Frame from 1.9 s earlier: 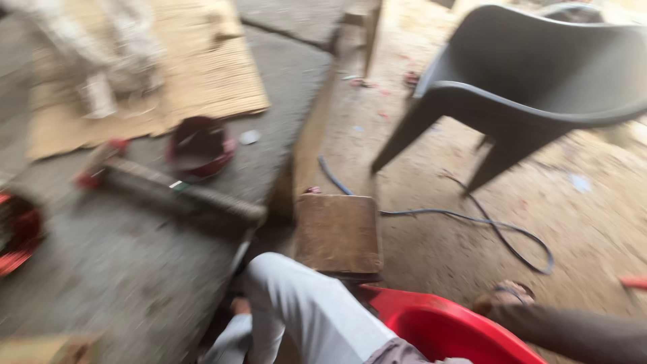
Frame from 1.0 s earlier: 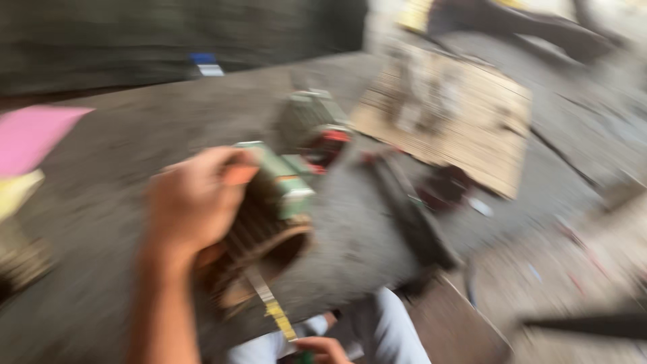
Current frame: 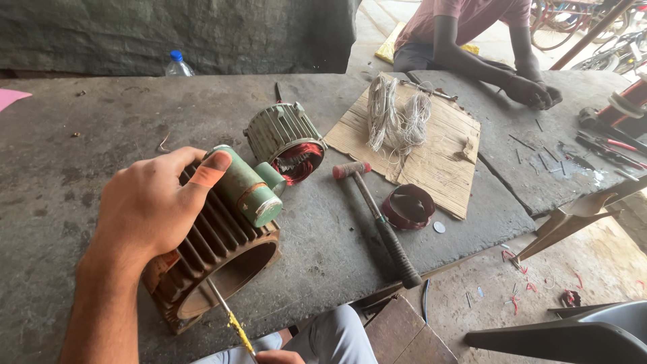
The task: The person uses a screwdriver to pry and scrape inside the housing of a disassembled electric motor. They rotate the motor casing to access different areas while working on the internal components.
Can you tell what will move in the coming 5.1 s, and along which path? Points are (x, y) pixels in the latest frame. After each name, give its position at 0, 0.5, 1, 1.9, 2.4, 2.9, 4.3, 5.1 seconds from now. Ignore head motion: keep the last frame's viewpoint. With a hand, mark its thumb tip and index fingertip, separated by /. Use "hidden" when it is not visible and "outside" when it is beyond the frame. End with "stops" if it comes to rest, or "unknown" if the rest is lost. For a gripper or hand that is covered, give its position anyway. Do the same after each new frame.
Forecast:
green-handled screwdriver: (246, 338) (249, 344) (315, 305) (290, 317) (307, 316) (280, 322) (303, 357) (291, 316)
rusty finned motor housing with green capacitor: (214, 243) (217, 239) (242, 226) (217, 243) (238, 222) (239, 226) (210, 243) (236, 228)
left hand: (227, 160)/(203, 173) (227, 158)/(206, 170) (252, 146)/(237, 159) (228, 159)/(206, 169) (248, 149)/(234, 166) (247, 148)/(230, 165) (220, 158)/(205, 167) (248, 150)/(229, 165)

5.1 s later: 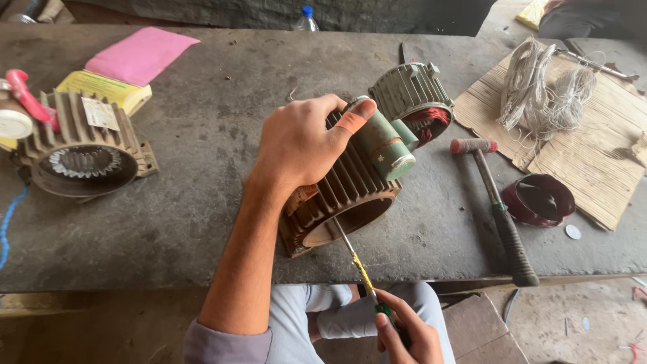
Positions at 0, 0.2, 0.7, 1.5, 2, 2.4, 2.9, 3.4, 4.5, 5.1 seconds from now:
green-handled screwdriver: (365, 278) (366, 277) (335, 275) (332, 270) (332, 272) (384, 268) (378, 277) (350, 273) (368, 286) (369, 286)
rusty finned motor housing with green capacitor: (340, 182) (340, 182) (319, 189) (315, 190) (316, 187) (347, 176) (345, 174) (329, 182) (344, 174) (344, 177)
left hand: (370, 107)/(342, 122) (369, 107)/(342, 124) (350, 109)/(322, 119) (343, 115)/(319, 120) (344, 109)/(321, 114) (381, 102)/(357, 123) (379, 99)/(355, 115) (356, 107)/(332, 123) (375, 101)/(352, 118) (371, 103)/(348, 118)
right hand: (379, 316)/(378, 291) (379, 316)/(378, 291) (350, 317)/(352, 291) (357, 317)/(359, 300) (357, 326)/(359, 313) (410, 317)/(413, 303) (401, 327)/(403, 315) (377, 335)/(382, 326) (405, 341)/(403, 330) (404, 338)/(401, 327)

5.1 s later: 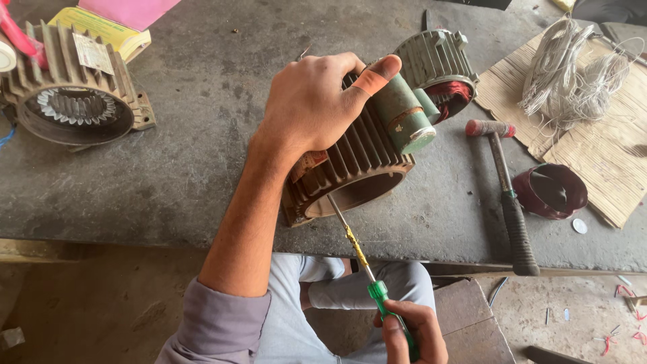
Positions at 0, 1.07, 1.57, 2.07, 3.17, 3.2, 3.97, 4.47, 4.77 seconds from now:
green-handled screwdriver: (363, 263) (326, 253) (324, 253) (323, 253) (323, 253) (323, 253) (461, 280) (451, 260) (435, 269)
rusty finned motor housing with green capacitor: (350, 152) (328, 162) (328, 161) (327, 162) (327, 160) (328, 160) (328, 158) (335, 159) (350, 153)
left hand: (388, 72)/(361, 89) (367, 82)/(334, 92) (367, 81)/(334, 91) (367, 83)/(334, 95) (365, 81)/(334, 93) (366, 80)/(336, 91) (364, 78)/(335, 87) (374, 81)/(345, 95) (393, 75)/(364, 87)
right hand: (392, 315)/(390, 304) (342, 292)/(354, 276) (348, 290)/(349, 273) (336, 290)/(343, 271) unknown

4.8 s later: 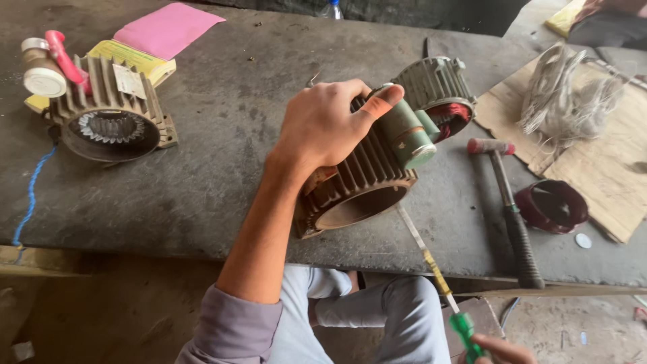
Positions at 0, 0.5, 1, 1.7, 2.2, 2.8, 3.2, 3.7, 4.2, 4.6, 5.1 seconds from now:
green-handled screwdriver: (442, 284) (380, 265) (351, 264) (347, 256) (460, 303) (472, 276) (462, 270) (414, 294) (378, 263) (377, 266) (356, 259)
rusty finned motor housing with green capacitor: (356, 167) (351, 172) (340, 174) (334, 175) (342, 175) (342, 175) (333, 175) (353, 169) (352, 169) (354, 169) (337, 171)
left hand: (395, 96)/(369, 106) (391, 98)/(361, 107) (376, 101)/(348, 106) (372, 104)/(340, 113) (376, 103)/(349, 111) (378, 100)/(354, 111) (369, 103)/(344, 108) (392, 98)/(368, 111) (393, 98)/(364, 110) (393, 99)/(364, 111) (374, 99)/(344, 105)
right hand: (473, 344)/(479, 332) (407, 318)/(409, 306) (374, 316)/(371, 282) (359, 305)/(363, 286) outside/(472, 332) outside/(469, 321) (465, 354)/(453, 313) (444, 350)/(442, 319) (400, 323)/(395, 287) (400, 319)/(390, 282) (377, 322)/(369, 281)

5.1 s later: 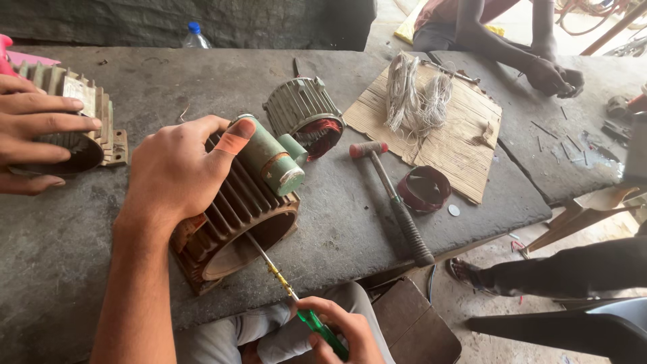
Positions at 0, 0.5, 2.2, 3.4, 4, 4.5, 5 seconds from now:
green-handled screwdriver: (286, 286) (275, 291) (262, 295) (301, 295) (282, 292) (305, 301) (322, 308)
rusty finned motor housing with green capacitor: (237, 206) (232, 207) (217, 192) (261, 187) (229, 204) (227, 215) (252, 202)
left hand: (251, 127)/(227, 136) (246, 126)/(224, 135) (227, 117)/(222, 121) (274, 117)/(252, 135) (242, 128)/(227, 131) (244, 136)/(220, 142) (268, 128)/(251, 145)
right hand: (322, 342)/(305, 304) (307, 337)/(293, 302) (294, 343)/(279, 307) (327, 360)/(319, 318) (319, 318)/(302, 286) unknown

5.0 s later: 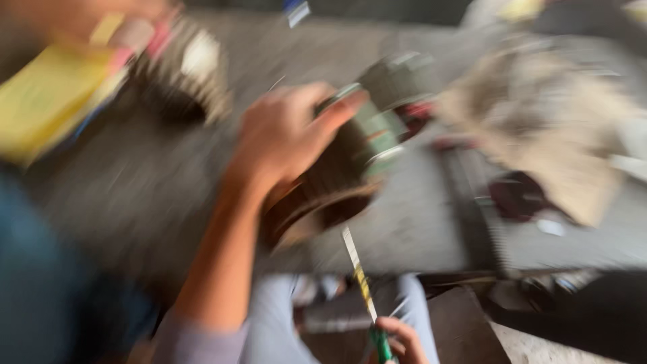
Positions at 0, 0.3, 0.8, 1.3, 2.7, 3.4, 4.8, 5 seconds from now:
green-handled screwdriver: (366, 295) (357, 294) (346, 289) (341, 292) (334, 278) (337, 281) (365, 278) (472, 242)
rusty finned motor housing with green capacitor: (323, 177) (328, 170) (325, 168) (326, 165) (326, 163) (327, 166) (332, 176) (326, 174)
left hand: (355, 106)/(332, 122) (359, 103)/(335, 112) (356, 104)/(331, 112) (355, 102)/(333, 110) (356, 101)/(341, 95) (358, 94)/(334, 111) stops
right hand: (382, 349)/(382, 317) (385, 359)/(376, 316) (376, 348)/(361, 307) (369, 355)/(356, 312) (346, 318)/(336, 292) (347, 319)/(343, 295) (375, 311)/(363, 292) (473, 280)/(461, 257)

